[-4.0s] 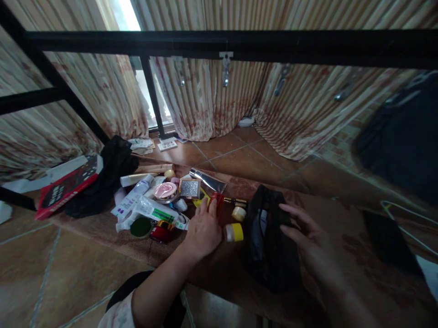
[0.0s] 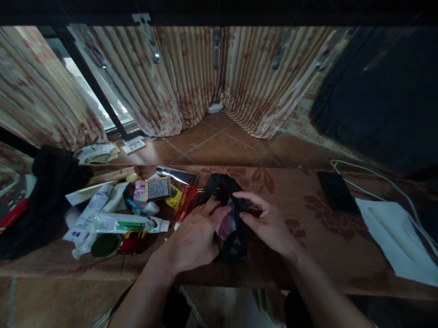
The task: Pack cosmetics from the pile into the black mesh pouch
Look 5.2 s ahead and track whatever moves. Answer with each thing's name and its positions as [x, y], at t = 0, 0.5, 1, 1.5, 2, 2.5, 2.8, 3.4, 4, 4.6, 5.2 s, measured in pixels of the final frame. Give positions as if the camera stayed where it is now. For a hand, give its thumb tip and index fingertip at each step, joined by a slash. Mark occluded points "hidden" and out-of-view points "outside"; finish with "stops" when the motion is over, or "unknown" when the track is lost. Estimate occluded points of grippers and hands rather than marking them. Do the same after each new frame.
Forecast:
black mesh pouch: [229, 219] [243, 221] [243, 221] [241, 221] [240, 217] [242, 220] stops
small jar with yellow lid: [211, 220] [211, 220] [211, 220] [211, 220] [212, 220] [213, 219] [213, 220] [205, 221] [198, 223] [203, 224] hidden
left hand: [222, 239]/[236, 212] [228, 222]/[239, 205] [214, 219]/[225, 208] [229, 231]/[237, 222] [225, 204]/[226, 200] [211, 199]/[211, 194] [212, 203]/[214, 197] [218, 219]/[222, 208] [193, 199]/[203, 194] [202, 231]/[207, 220] unknown
right hand: [242, 215]/[233, 196] [251, 210]/[245, 193] [254, 199]/[254, 185] [250, 193]/[240, 198] [260, 187]/[251, 189] [254, 190]/[253, 185] [252, 192]/[252, 185] [261, 191]/[258, 186] [263, 191]/[262, 187] [254, 195]/[252, 192] [253, 195]/[251, 194]

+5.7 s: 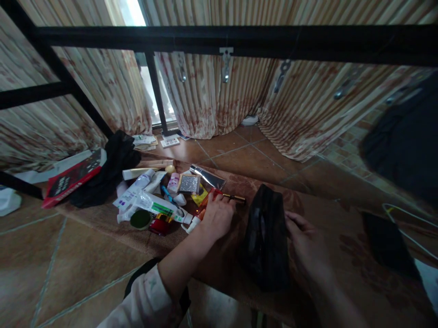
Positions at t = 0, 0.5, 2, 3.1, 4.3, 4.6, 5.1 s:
orange pump bottle: [207, 206] [207, 206] [212, 196] [191, 190] hidden hidden [191, 202]
left hand: [228, 215]/[233, 209] [227, 215]/[232, 209] [219, 201]/[212, 195] [186, 196]/[198, 180] [199, 209]/[208, 204] [206, 211]/[216, 208] [265, 222]/[263, 195]
right hand: [281, 214]/[278, 213] [282, 216]/[278, 214] [282, 216]/[279, 215] [279, 216]/[273, 215] [273, 217]/[266, 217] [285, 210]/[280, 207] [276, 220]/[285, 200]

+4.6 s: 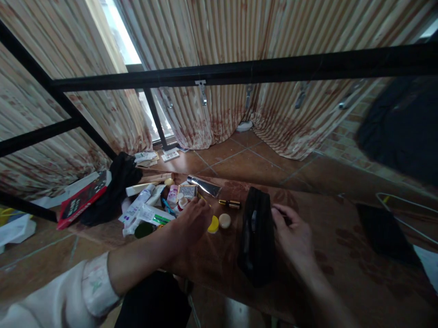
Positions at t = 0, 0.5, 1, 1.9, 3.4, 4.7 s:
black mesh pouch: [257, 235] [259, 235] [265, 234] [269, 239] [260, 237] [273, 247]
round pink compact: hidden hidden [253, 241] hidden [254, 250] hidden
left hand: [203, 218]/[213, 215] [255, 223]/[252, 197] [245, 229]/[251, 203] [245, 216]/[245, 205] [246, 234]/[252, 216] [262, 239]/[256, 208]
right hand: [273, 209]/[270, 207] [264, 219]/[274, 201] [280, 222]/[279, 204] [281, 205]/[276, 208] [286, 205]/[284, 200] [268, 213]/[271, 195]

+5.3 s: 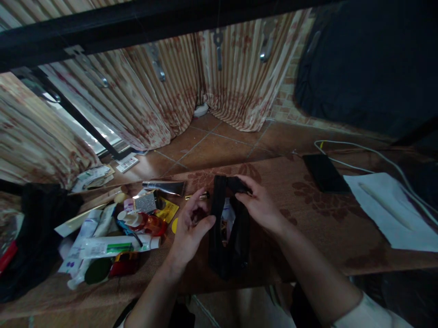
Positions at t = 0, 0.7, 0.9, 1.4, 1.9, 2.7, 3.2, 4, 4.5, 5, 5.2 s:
white tube with purple print: [80, 243] [80, 243] [80, 243] [80, 243] [80, 243] [80, 243] [80, 243] [81, 237] [73, 243] [79, 229] [100, 222]
left hand: [215, 216]/[207, 192] [205, 217]/[206, 198] [214, 217]/[213, 201] [202, 211]/[207, 199] [184, 200]/[178, 185] [187, 204]/[187, 188] [165, 243]/[175, 221] [77, 257]/[67, 253] [68, 262]/[69, 255] [64, 241]/[73, 240] [85, 231]/[93, 230]
right hand: [237, 194]/[231, 178] [241, 192]/[236, 179] [234, 194]/[234, 182] [230, 193]/[236, 179] [235, 189]/[238, 178] [238, 185]/[240, 179] unknown

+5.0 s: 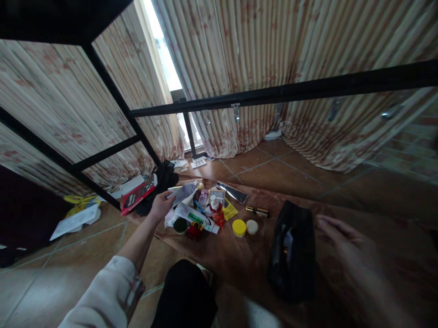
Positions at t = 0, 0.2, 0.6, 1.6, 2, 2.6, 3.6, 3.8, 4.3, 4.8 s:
black mesh pouch: [292, 251] [292, 251] [292, 251] [292, 251] [291, 248] [286, 257] [287, 261] [290, 258] [296, 260] [291, 252]
white and green toothpaste tube: [196, 219] [196, 219] [196, 219] [184, 208] [224, 212] [315, 223] [297, 245] [294, 247] [304, 240] hidden
white tube with purple print: [183, 192] [193, 194] [203, 202] [203, 202] [203, 202] hidden hidden hidden hidden hidden
left hand: [177, 195]/[177, 197] [187, 194]/[187, 196] [183, 197]/[184, 199] [172, 193]/[169, 193] unknown
right hand: [317, 219]/[316, 217] [316, 221]/[315, 218] [315, 222]/[314, 220] [315, 220]/[312, 217] [314, 215]/[310, 213] [303, 235]/[302, 210] [309, 234]/[300, 217] [312, 232]/[304, 216] [307, 228]/[309, 212] [291, 258]/[281, 255]

